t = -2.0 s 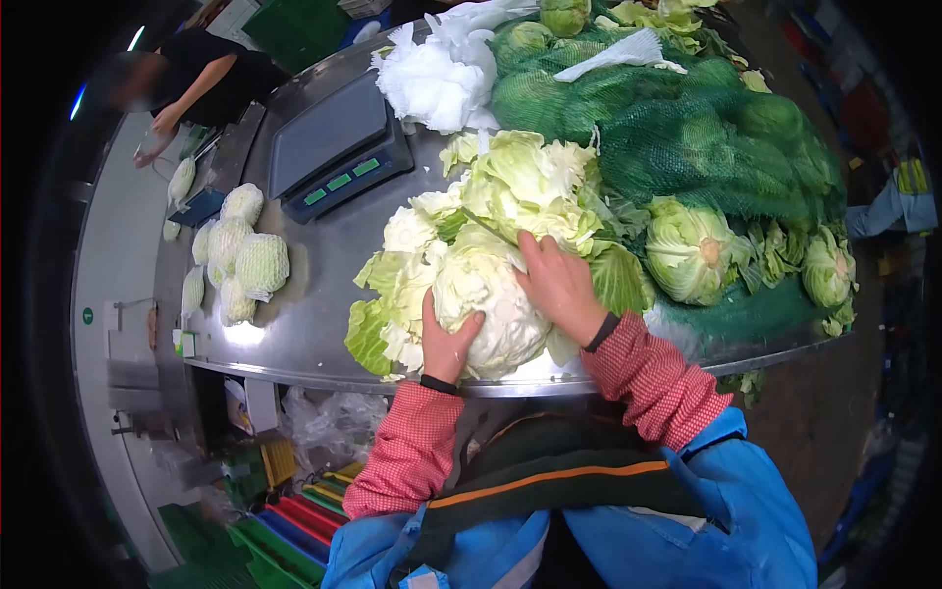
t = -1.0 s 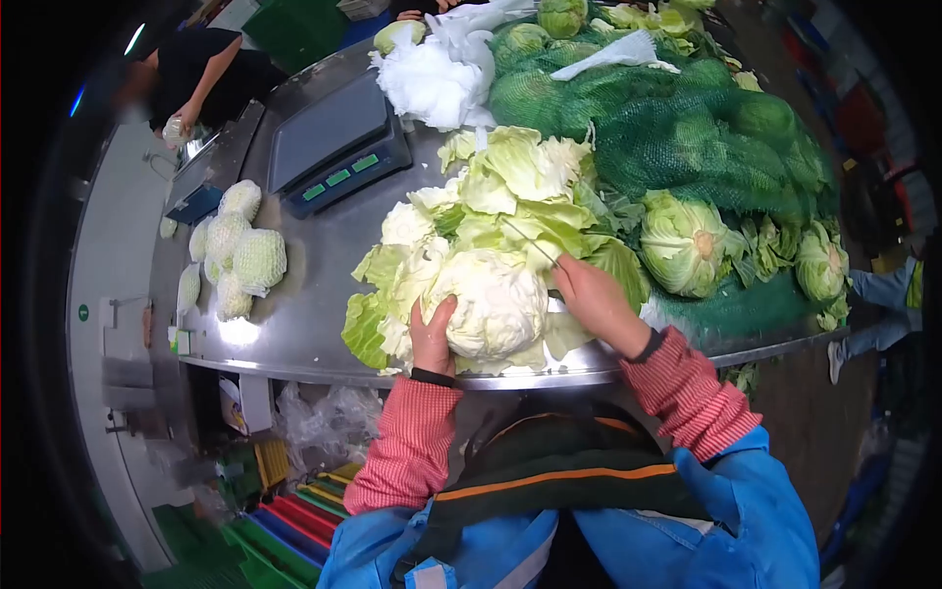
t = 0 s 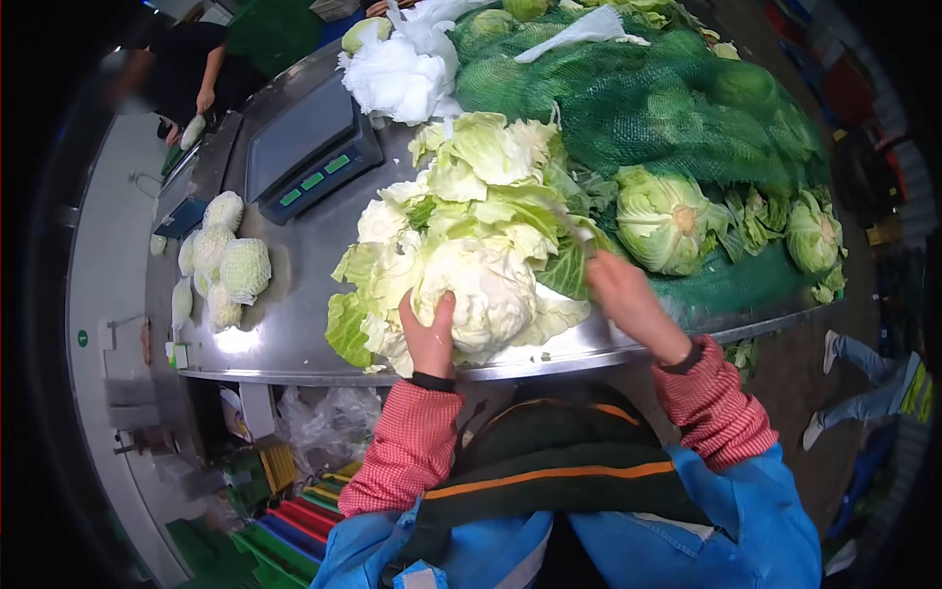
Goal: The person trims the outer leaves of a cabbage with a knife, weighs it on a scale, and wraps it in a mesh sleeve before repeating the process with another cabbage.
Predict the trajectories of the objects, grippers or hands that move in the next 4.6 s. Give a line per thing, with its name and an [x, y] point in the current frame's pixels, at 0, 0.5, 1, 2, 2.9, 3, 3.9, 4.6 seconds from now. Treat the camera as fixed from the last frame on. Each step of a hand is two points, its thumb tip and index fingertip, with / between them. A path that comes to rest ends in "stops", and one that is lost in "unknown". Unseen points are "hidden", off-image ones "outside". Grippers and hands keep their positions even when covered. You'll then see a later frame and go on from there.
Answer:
pale white cabbage head: [475, 297] [476, 295] [480, 303] [436, 293] [450, 291] [449, 291] [419, 298] [429, 275]
curved metal knife: [568, 225] [464, 239] [490, 174] [490, 252] [469, 244] [457, 243] [479, 183] [505, 199]
left hand: [449, 296]/[422, 287] [455, 295]/[421, 284] [440, 322]/[418, 294] [420, 306]/[390, 303] [443, 298]/[401, 308] [444, 298]/[401, 309] [365, 338]/[383, 303] [375, 319]/[395, 281]
right hand: [587, 270]/[592, 275] [506, 265]/[510, 250] [514, 206]/[524, 196] [506, 287]/[515, 282] [494, 276]/[508, 259] [486, 270]/[496, 249] [488, 224]/[501, 197] [506, 241]/[503, 223]

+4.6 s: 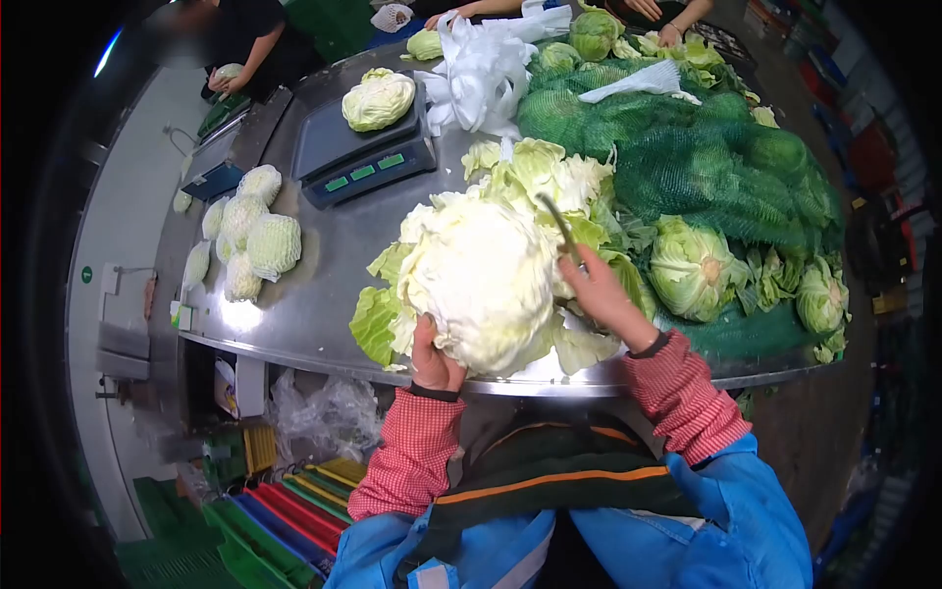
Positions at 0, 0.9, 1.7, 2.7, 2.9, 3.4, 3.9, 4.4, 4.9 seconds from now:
pale white cabbage head: [483, 284] [495, 295] [490, 292] [515, 294] [515, 295] [516, 289] [480, 296] [494, 295] [527, 307]
curved metal knife: [561, 227] [542, 222] [543, 221] [566, 241] [517, 232] [541, 202] [521, 216] [520, 278] [562, 261]
left hand: [425, 316]/[445, 284] [446, 296]/[452, 270] [438, 294]/[429, 254] [493, 287]/[466, 265] [502, 294]/[465, 265] [470, 307]/[454, 270] [434, 307]/[429, 276] [474, 298]/[444, 290] [521, 317]/[476, 269]
right hand: [558, 265]/[554, 248] [556, 291]/[542, 248] [554, 262]/[541, 263] [578, 280]/[588, 269] [548, 257]/[556, 238] [554, 233]/[562, 222] [532, 262]/[527, 245] [554, 308]/[563, 305] [557, 296]/[569, 279]

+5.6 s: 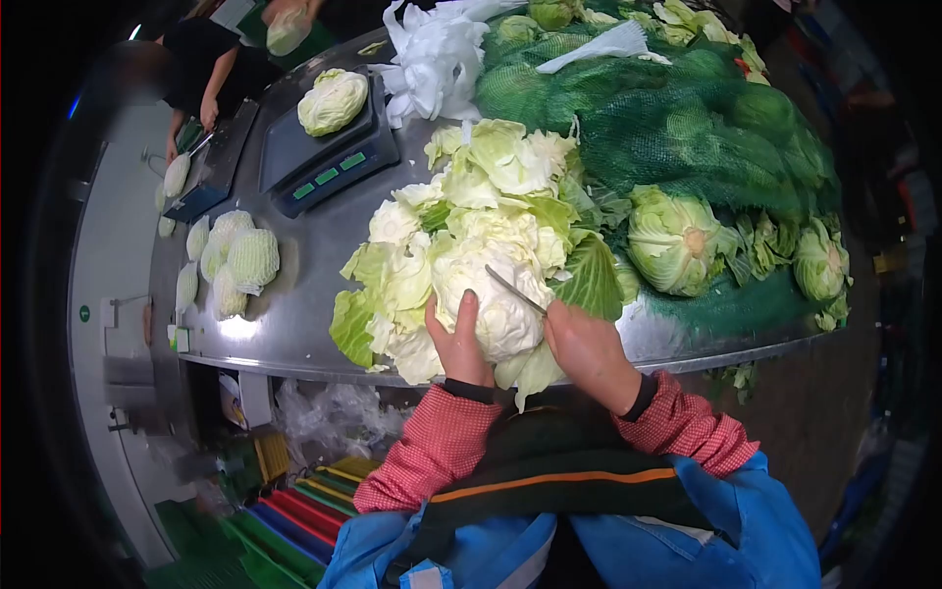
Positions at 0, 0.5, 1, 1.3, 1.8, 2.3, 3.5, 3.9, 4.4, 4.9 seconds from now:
pale white cabbage head: [490, 299] [504, 293] [505, 291] [503, 289] [502, 291] [504, 293] [467, 284] [490, 293] [490, 285] [483, 274]
curved metal knife: [517, 290] [535, 280] [536, 267] [547, 271] [525, 235] [524, 205] [521, 219] [497, 228] [488, 252] [593, 203]
left hand: [468, 295]/[440, 291] [489, 285]/[451, 284] [496, 284]/[452, 282] [487, 283]/[449, 281] [498, 287]/[451, 285] [501, 294]/[454, 286] [439, 295]/[414, 270] [446, 290]/[446, 262] [455, 277]/[453, 252] [422, 272]/[461, 250]
right hand: [550, 325]/[562, 323] [564, 312]/[573, 312] [561, 295]/[571, 298] [570, 303]/[572, 317] [545, 272]/[560, 260] [535, 251]/[547, 232] [516, 286]/[536, 245] [531, 293]/[543, 254] [536, 291]/[541, 265] [576, 239]/[587, 214]

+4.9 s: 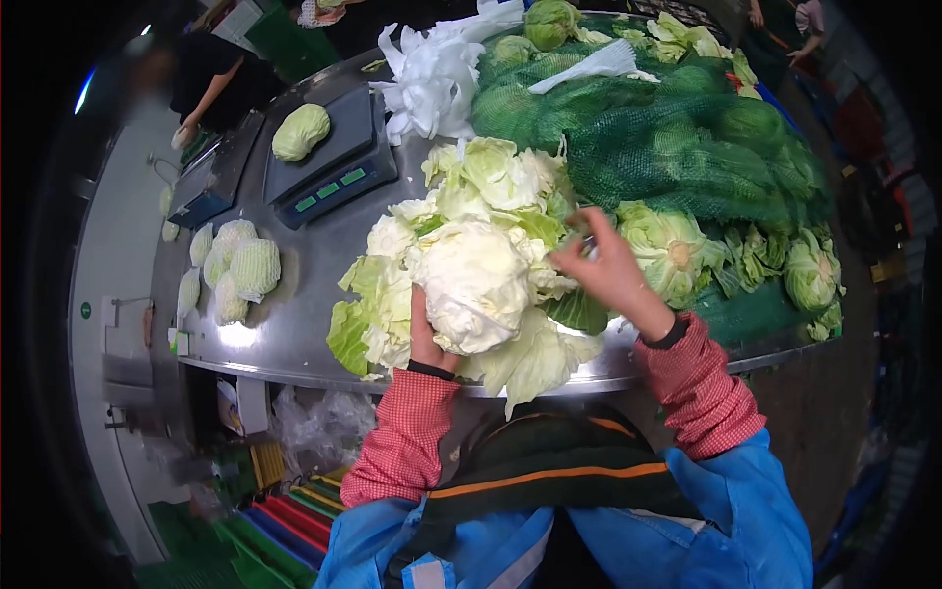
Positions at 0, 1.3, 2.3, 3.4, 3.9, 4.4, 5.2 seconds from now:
pale white cabbage head: [471, 286] [460, 288] [457, 249] [484, 298] [495, 292] stops
curved metal knife: [574, 218] [562, 146] [540, 202] [509, 291] [531, 268] [548, 295] [531, 289]
large pale cabbage leaf: hidden [543, 264] [483, 177] stops
left hand: [413, 283]/[451, 263] [427, 277]/[457, 247] [367, 273]/[398, 250] [457, 298]/[447, 289] [472, 294]/[454, 291] [475, 300]/[451, 296] [482, 299]/[449, 298]
right hand: [557, 253]/[569, 229] [550, 244]/[540, 218] [520, 241]/[507, 209] [545, 319]/[552, 316] [557, 305]/[562, 304] [577, 323]/[587, 324] [563, 311]/[572, 315]

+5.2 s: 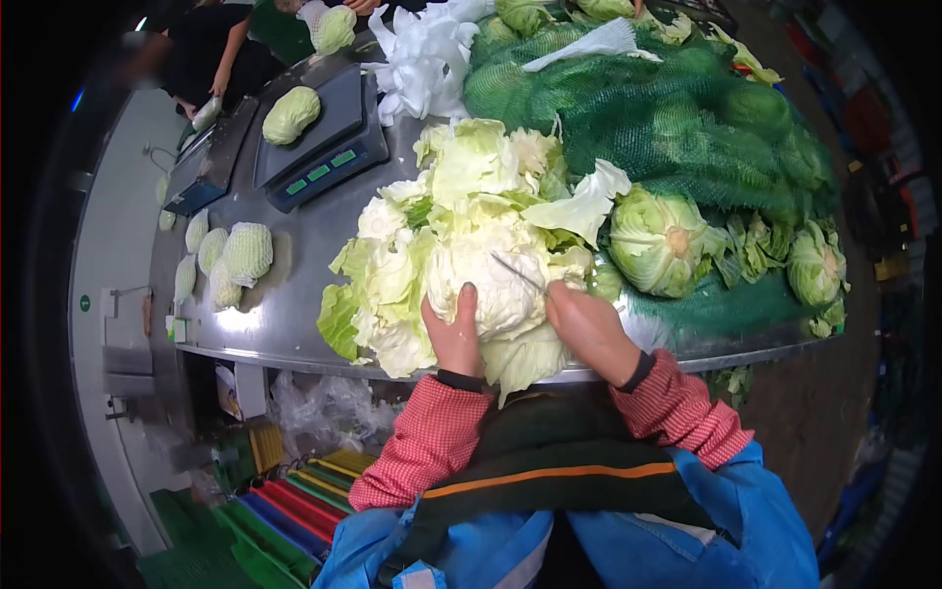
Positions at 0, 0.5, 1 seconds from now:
curved metal knife: [520, 274] [505, 231] [519, 206]
left hand: [468, 284]/[437, 282] [477, 292]/[438, 286] [441, 296]/[451, 283]
right hand: [553, 298]/[562, 302] [532, 262]/[543, 255] [544, 234]/[555, 223]

